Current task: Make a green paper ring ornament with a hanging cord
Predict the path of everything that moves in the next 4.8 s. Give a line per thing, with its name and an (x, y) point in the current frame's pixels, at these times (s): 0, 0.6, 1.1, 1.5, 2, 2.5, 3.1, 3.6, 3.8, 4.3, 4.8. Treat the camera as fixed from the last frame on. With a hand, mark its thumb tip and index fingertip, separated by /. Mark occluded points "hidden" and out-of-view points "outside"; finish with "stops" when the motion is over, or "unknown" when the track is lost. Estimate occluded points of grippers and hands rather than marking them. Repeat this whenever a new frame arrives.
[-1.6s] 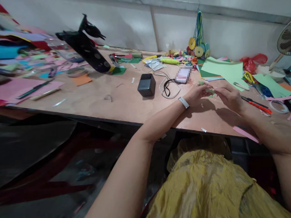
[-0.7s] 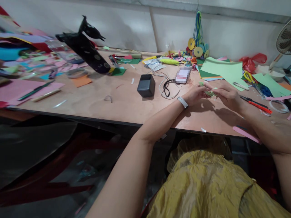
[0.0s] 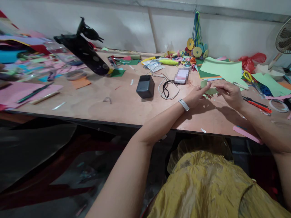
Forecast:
green paper ring arc: (208, 90) (208, 90) (200, 80) (200, 80) (202, 87) (203, 88) stops
small folded green paper piece: hidden hidden (214, 91) (208, 95) (216, 88) stops
left hand: (212, 82)/(212, 89) (216, 84)/(212, 94) (213, 80)/(206, 84) (209, 79)/(206, 84) (213, 89)/(213, 89) (214, 90)/(215, 90) (213, 92)/(214, 90) stops
right hand: (216, 89)/(212, 88) (214, 90)/(213, 92) (212, 93)/(212, 90) (209, 98)/(209, 98) (218, 86)/(219, 86) (219, 87)/(217, 87) stops

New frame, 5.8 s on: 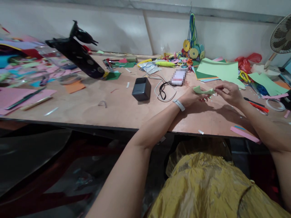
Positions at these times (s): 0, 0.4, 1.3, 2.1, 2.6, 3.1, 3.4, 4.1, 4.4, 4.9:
green paper ring arc: (202, 91) (203, 92) (203, 89) (208, 91) (208, 92) (208, 94) (208, 95) (206, 89) (199, 82) (201, 85)
left hand: (210, 95)/(211, 96) (213, 96)/(212, 97) (212, 90)/(211, 95) (214, 98)/(210, 76) (218, 99)/(213, 85) (218, 102)/(215, 85) (217, 103)/(215, 85) (212, 90)/(210, 85) (205, 80)/(205, 82) (207, 86)/(206, 87)
right hand: (213, 90)/(214, 92) (215, 89)/(213, 91) (215, 87)/(211, 86) (215, 86)/(215, 85) (214, 87)/(216, 88) (213, 91)/(214, 91) (213, 92)/(213, 93) (213, 87)/(212, 87) (212, 91)/(210, 87) (214, 92)/(213, 92)

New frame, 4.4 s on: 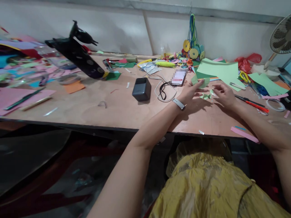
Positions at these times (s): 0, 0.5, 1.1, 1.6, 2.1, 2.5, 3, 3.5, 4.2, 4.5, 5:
green paper ring arc: (200, 82) (201, 85) (202, 85) (204, 88) (204, 90) (207, 90) (205, 89) (206, 91) (207, 94) (207, 91) (205, 89)
small folded green paper piece: (212, 92) (213, 94) (210, 95) (218, 102) (216, 96) (215, 91) (212, 89) (213, 92) (212, 92) (214, 90) (213, 92)
left hand: (206, 80)/(206, 82) (208, 86)/(206, 87) (207, 87)/(206, 88) (209, 88)/(210, 89) (210, 89)/(210, 91) (212, 92)/(211, 93) (209, 88)/(211, 90) (213, 97)/(214, 96) (214, 100)/(215, 100) (215, 98)/(215, 97) (213, 95)/(212, 93)
right hand: (212, 91)/(211, 88) (214, 92)/(213, 92) (211, 95)/(209, 95) (215, 89)/(212, 89) unknown

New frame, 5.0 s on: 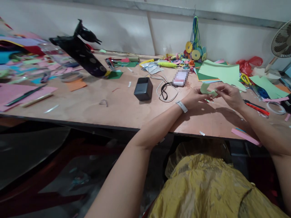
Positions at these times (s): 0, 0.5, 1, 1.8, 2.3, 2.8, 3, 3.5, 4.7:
left hand: (214, 97)/(214, 95) (213, 94)/(213, 91) (213, 94)/(213, 90) (213, 95)/(214, 90) (213, 96)/(213, 92) (213, 95)/(213, 91) (213, 96)/(213, 92) (213, 97)/(212, 95) (215, 85)/(213, 95)

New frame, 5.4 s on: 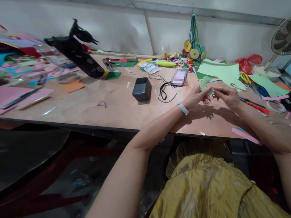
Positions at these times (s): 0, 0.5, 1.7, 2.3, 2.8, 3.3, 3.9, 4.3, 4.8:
green paper ring arc: (206, 87) (200, 80) (202, 82) (203, 84) (202, 83) (202, 82) (200, 83) (201, 86) (203, 87)
left hand: (215, 85)/(212, 96) (210, 81)/(207, 88) (209, 84)/(207, 84) (205, 80)/(206, 82) (208, 87)/(208, 87) (208, 87)/(208, 86) (206, 83)/(205, 85) (207, 84)/(206, 85) (208, 86)/(208, 81)
right hand: (213, 92)/(210, 89) (217, 85)/(214, 87) (213, 83)/(214, 85) (209, 90)/(206, 88) (215, 80)/(216, 81) (214, 82)/(216, 82) (213, 85)/(214, 86) (212, 93)/(211, 90) (214, 93)/(209, 88)

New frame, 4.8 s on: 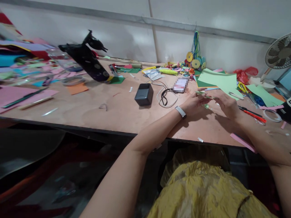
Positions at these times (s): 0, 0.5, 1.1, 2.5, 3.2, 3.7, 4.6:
left hand: (208, 94)/(208, 90) (209, 96)/(210, 89) (209, 96)/(211, 89) (211, 97)/(212, 97) (213, 96)/(208, 107) (214, 96)/(207, 102) (210, 98)/(211, 98)
right hand: (213, 101)/(208, 96) (213, 101)/(209, 97) (214, 101)/(212, 101) (214, 102)/(210, 101) (213, 99)/(211, 100) (217, 94)/(213, 99) (216, 96)/(216, 96)

